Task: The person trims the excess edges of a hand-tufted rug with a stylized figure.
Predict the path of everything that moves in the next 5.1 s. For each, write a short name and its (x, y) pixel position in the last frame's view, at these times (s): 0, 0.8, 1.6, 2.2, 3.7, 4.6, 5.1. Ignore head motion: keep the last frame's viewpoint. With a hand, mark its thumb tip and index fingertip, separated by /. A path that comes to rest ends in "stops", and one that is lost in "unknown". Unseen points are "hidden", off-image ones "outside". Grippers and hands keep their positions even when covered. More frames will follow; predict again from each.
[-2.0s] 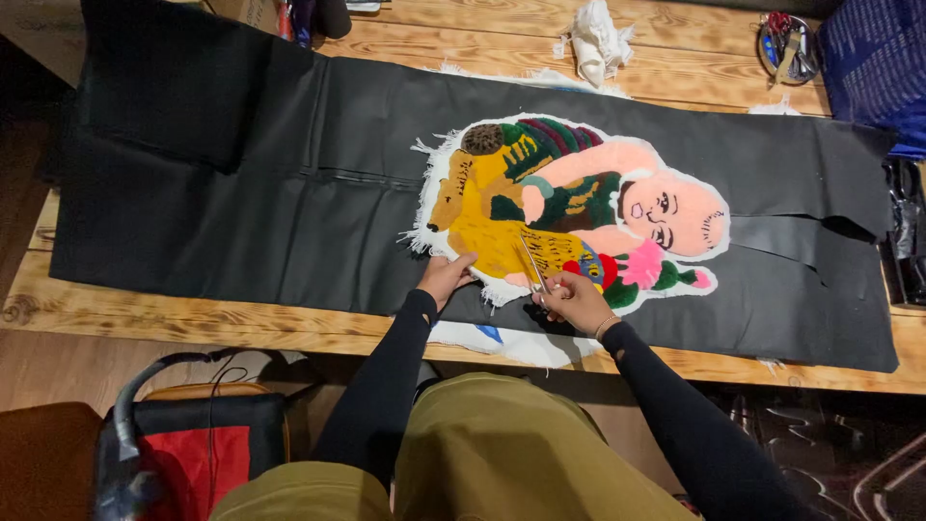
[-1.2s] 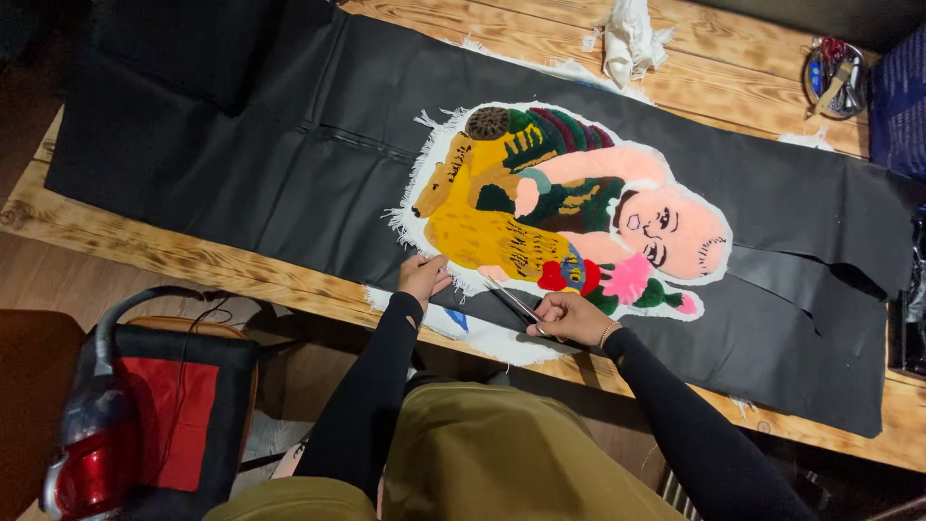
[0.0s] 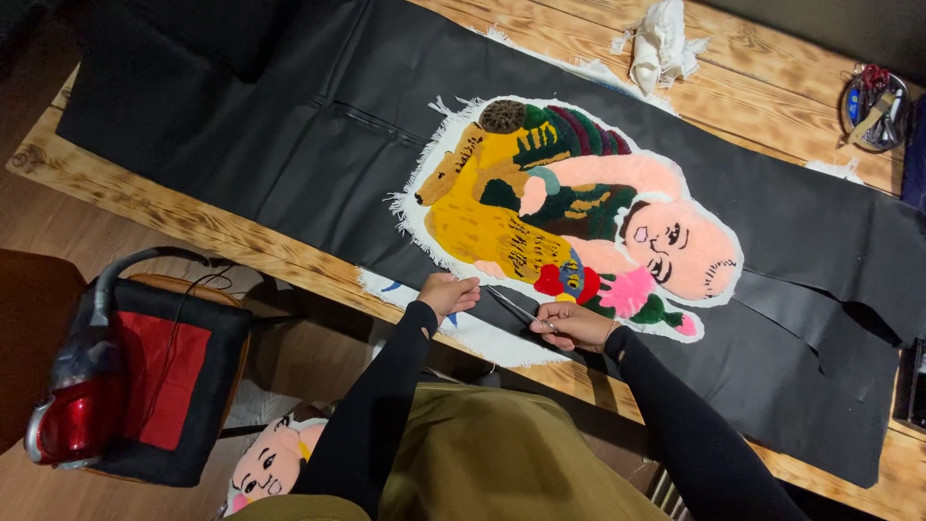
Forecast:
right hand: (534, 323)/(544, 330) (517, 315)/(529, 323) (519, 320)/(530, 323) (515, 309)/(531, 316) (519, 298)/(526, 313) (536, 300)/(540, 322) (528, 296)/(530, 316)

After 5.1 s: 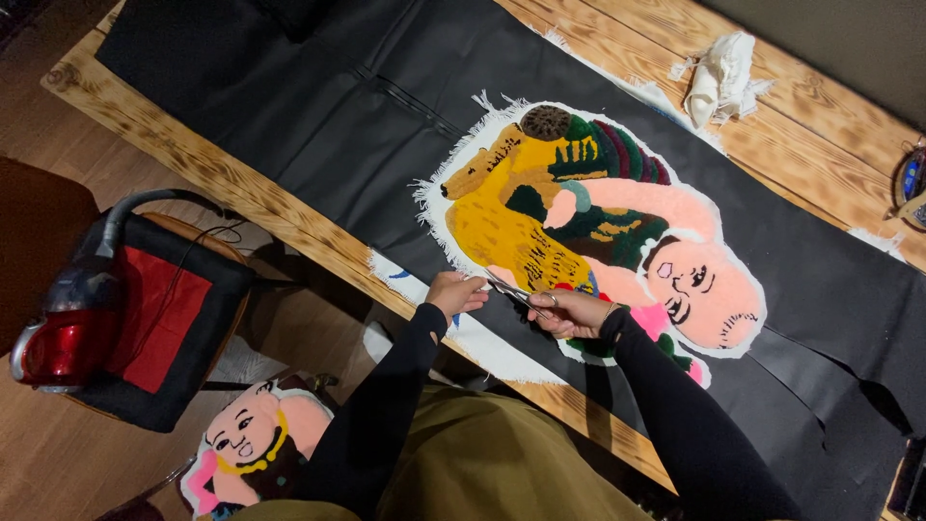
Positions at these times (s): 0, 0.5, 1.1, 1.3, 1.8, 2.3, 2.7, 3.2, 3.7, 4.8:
metal scissors: (517, 295) (513, 295) (512, 294) (512, 295) (508, 292) (508, 290) (506, 290) (506, 290) (506, 289) (498, 285)
right hand: (535, 297)/(533, 317) (527, 294)/(527, 313) (526, 299)/(533, 308) (528, 298)/(538, 305) (519, 292)/(525, 304) (520, 289)/(526, 304) (520, 289)/(525, 305) (519, 287)/(525, 304) (519, 292)/(526, 300) (508, 290)/(513, 301)

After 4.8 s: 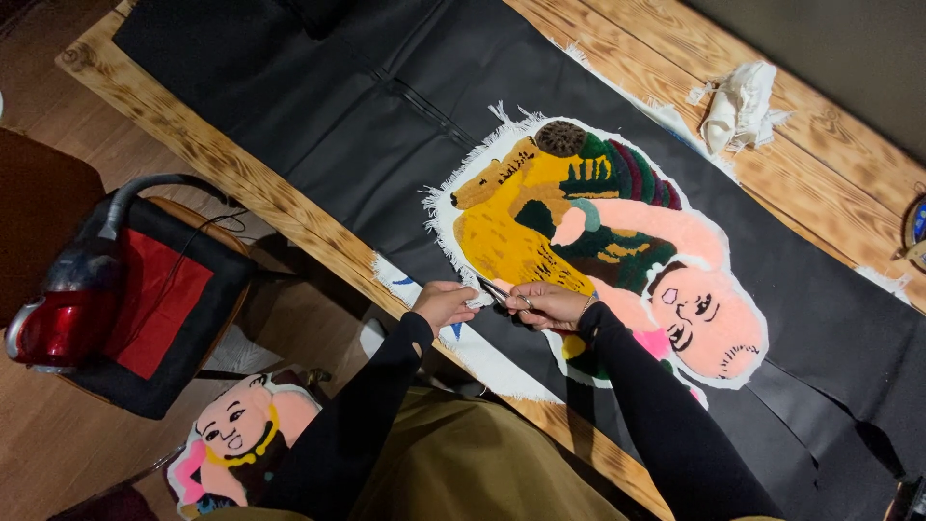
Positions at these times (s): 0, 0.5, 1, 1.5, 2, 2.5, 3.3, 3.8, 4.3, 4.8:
metal scissors: (499, 294) (495, 292) (495, 295) (498, 293) (492, 289) (488, 288) (483, 284) stops
left hand: (475, 291)/(474, 294) (476, 293)/(475, 295) (475, 290)/(468, 295) (469, 271)/(469, 273) (471, 270)/(472, 272) (471, 269)/(473, 270) (462, 252)/(460, 265) (467, 256)/(469, 260) stops
right hand: (509, 299)/(512, 311) (505, 294)/(510, 307) (506, 294)/(509, 312) (508, 294)/(511, 312) (499, 295)/(504, 308) (494, 290)/(502, 306) (488, 288)/(498, 302) stops

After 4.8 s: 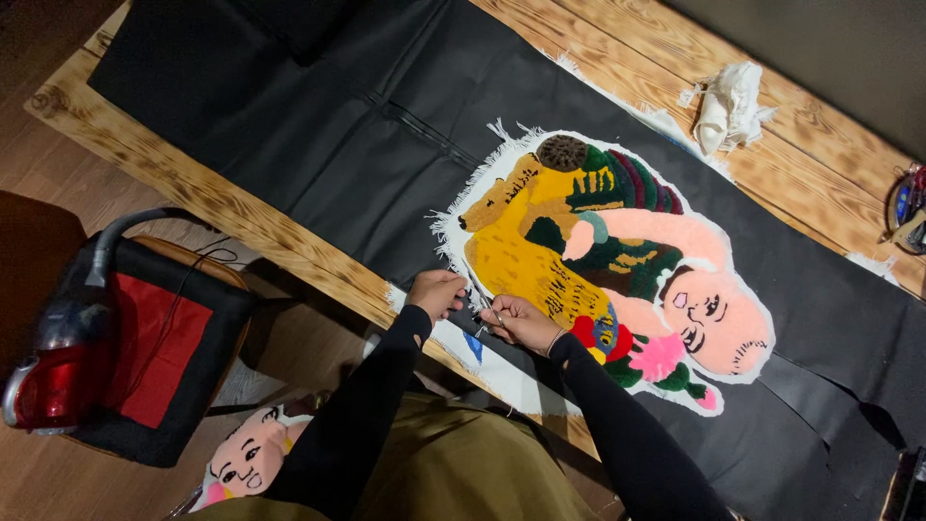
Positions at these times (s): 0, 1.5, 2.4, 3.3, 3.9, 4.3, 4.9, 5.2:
metal scissors: (482, 304) (494, 296) (487, 298) (470, 298) (454, 292) (448, 289) stops
tufted rug of a child with a rooster: (600, 253) (615, 262) (615, 263) (606, 270) (592, 271) (584, 268) stops
left hand: (465, 279)/(465, 282) (471, 272)/(468, 267) (470, 275)/(465, 272) (459, 269)/(457, 272) (452, 268)/(453, 273) (447, 267)/(448, 273) stops
right hand: (484, 311)/(494, 321) (506, 302)/(510, 317) (492, 301)/(503, 316) (472, 304)/(471, 322) (451, 303)/(456, 321) (443, 299)/(447, 318) (435, 295)/(441, 314) (435, 296)/(442, 313)

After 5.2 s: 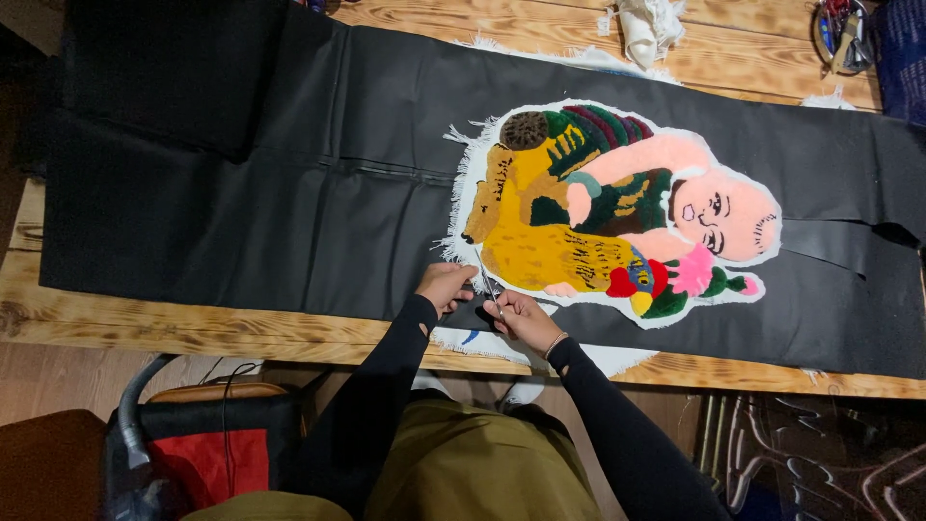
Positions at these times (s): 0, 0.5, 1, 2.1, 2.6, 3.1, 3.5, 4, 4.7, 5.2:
metal scissors: (491, 289) (496, 281) (499, 276) (513, 255) (507, 250) (503, 250) (505, 253) (516, 263) (499, 268) (489, 262)
tufted rug of a child with a rooster: (600, 213) (607, 212) (610, 212) (616, 205) stops
left hand: (475, 268)/(474, 275) (475, 257)/(471, 262) (479, 258)/(474, 266) (481, 256)/(475, 260) (481, 257)/(475, 261) (480, 258)/(476, 263) (477, 257)/(472, 262) (480, 235)/(471, 234) (481, 238)/(480, 243) (479, 237)/(477, 244)
right hand: (487, 303)/(499, 315) (501, 289)/(505, 307) (505, 284)/(518, 299) (520, 264)/(541, 270) (515, 259)/(535, 264) (507, 257)/(530, 264) (509, 254)/(520, 276) (533, 268)/(530, 291) (505, 281)/(513, 300) (486, 263)/(489, 284)

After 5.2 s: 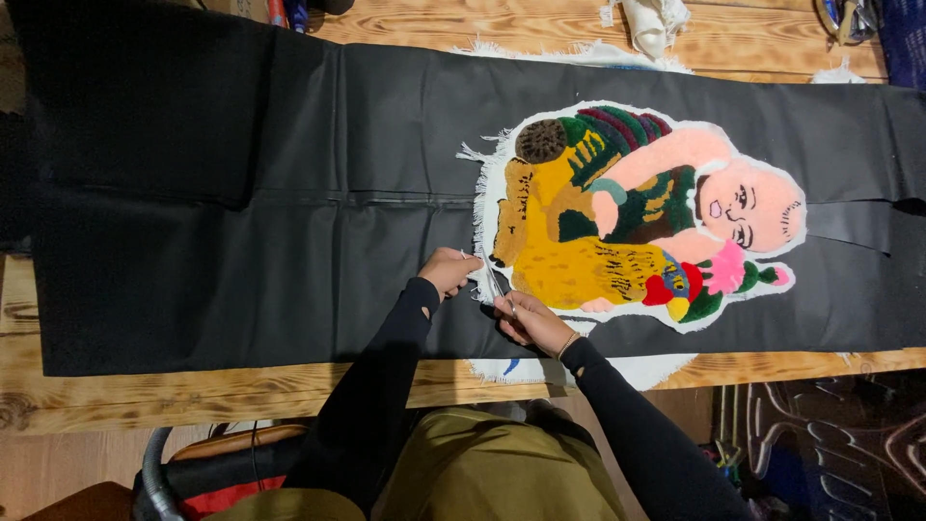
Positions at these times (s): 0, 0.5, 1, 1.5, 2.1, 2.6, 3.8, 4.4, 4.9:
left hand: (482, 262)/(480, 269) (480, 261)/(480, 268) (478, 261)/(479, 268) (486, 248)/(485, 250) (487, 250)/(485, 249) (491, 249)/(489, 251) (488, 249)/(488, 251) (488, 251)/(487, 252) (498, 236)/(489, 236)
right hand: (497, 297)/(502, 316) (491, 307)/(503, 319) (483, 300)/(491, 315) (487, 293)/(483, 312) (488, 286)/(485, 306) (490, 282)/(485, 303) (482, 284)/(486, 300) (485, 279)/(494, 297) (497, 284)/(491, 307)

